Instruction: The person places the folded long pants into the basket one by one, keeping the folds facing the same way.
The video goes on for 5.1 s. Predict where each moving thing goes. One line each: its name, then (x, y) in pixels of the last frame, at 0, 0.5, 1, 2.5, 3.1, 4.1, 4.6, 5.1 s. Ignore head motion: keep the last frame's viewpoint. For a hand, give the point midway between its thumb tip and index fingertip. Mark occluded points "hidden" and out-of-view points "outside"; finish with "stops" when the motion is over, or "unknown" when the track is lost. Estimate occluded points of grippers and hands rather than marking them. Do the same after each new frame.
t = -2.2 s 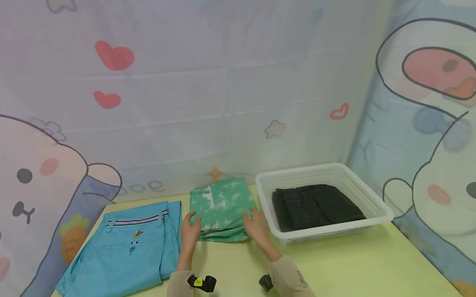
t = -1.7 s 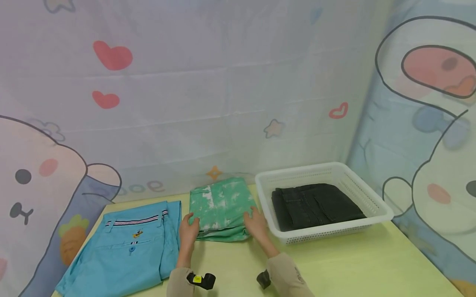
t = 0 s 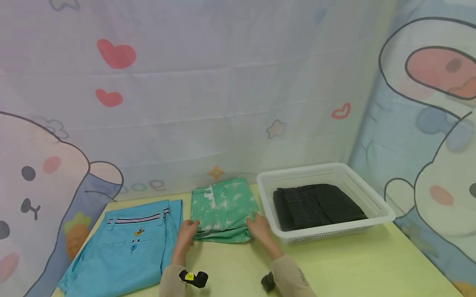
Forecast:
green and white tie-dye folded pants: (224, 208) (224, 213) (224, 218) (225, 229) (225, 229) (225, 230) (225, 234) (225, 236)
left hand: (196, 217) (193, 221) (193, 227) (192, 239) (195, 235) stops
right hand: (250, 211) (250, 214) (250, 219) (255, 232) (257, 228) (260, 225) (260, 228) (257, 230)

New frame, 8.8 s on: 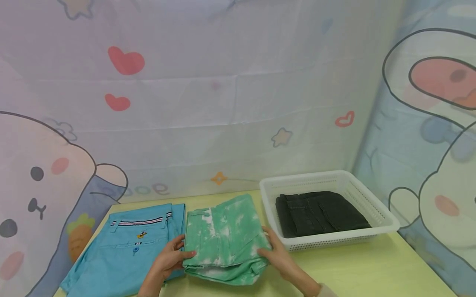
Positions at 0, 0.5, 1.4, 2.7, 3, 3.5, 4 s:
green and white tie-dye folded pants: (225, 237) (226, 234) (232, 230) (244, 225) (249, 223) (256, 222) (264, 220)
left hand: (192, 237) (192, 234) (195, 229) (205, 227) (209, 226) (216, 223) (223, 222)
right hand: (255, 232) (257, 229) (262, 226) (275, 221) (280, 220) (287, 219) (296, 219)

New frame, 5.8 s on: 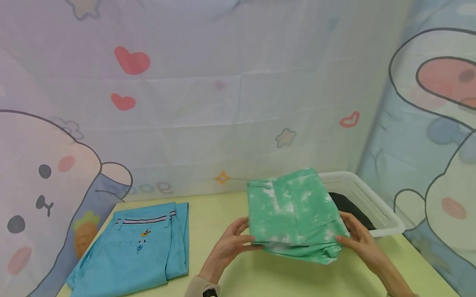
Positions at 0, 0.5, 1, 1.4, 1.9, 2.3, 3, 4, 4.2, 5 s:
green and white tie-dye folded pants: (294, 215) (301, 214) (310, 212) (313, 211) (318, 209) (320, 206) (322, 203) stops
left hand: (253, 222) (260, 219) (268, 217) (271, 217) (276, 215) (279, 213) (282, 211) (287, 210) stops
right hand: (327, 218) (334, 217) (341, 216) (344, 215) (348, 213) (350, 211) (351, 205) (352, 201) stops

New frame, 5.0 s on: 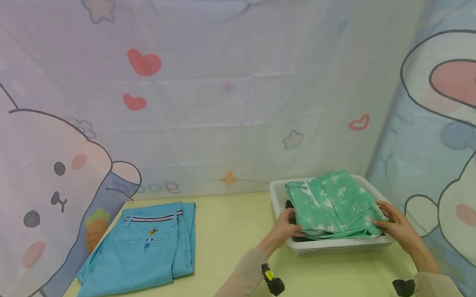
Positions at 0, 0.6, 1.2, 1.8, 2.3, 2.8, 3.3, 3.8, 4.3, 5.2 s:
left hand: (296, 216) (296, 219) (296, 219) (296, 220) (299, 217) (300, 217) (309, 216) (312, 221) (313, 222) (303, 219)
right hand: (362, 204) (362, 206) (361, 210) (362, 211) (363, 210) (359, 207) (348, 208) (345, 213) stops

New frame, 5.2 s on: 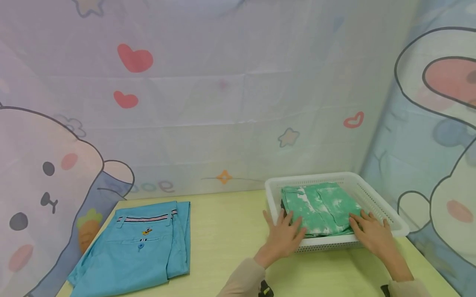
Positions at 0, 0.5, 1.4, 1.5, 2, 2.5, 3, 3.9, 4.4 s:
left hand: (299, 217) (294, 219) (275, 223) (273, 222) (263, 223) (255, 228) (246, 231) (230, 234) (214, 240)
right hand: (340, 212) (333, 215) (316, 221) (315, 222) (305, 227) (299, 229) (287, 232) (272, 238) (262, 243)

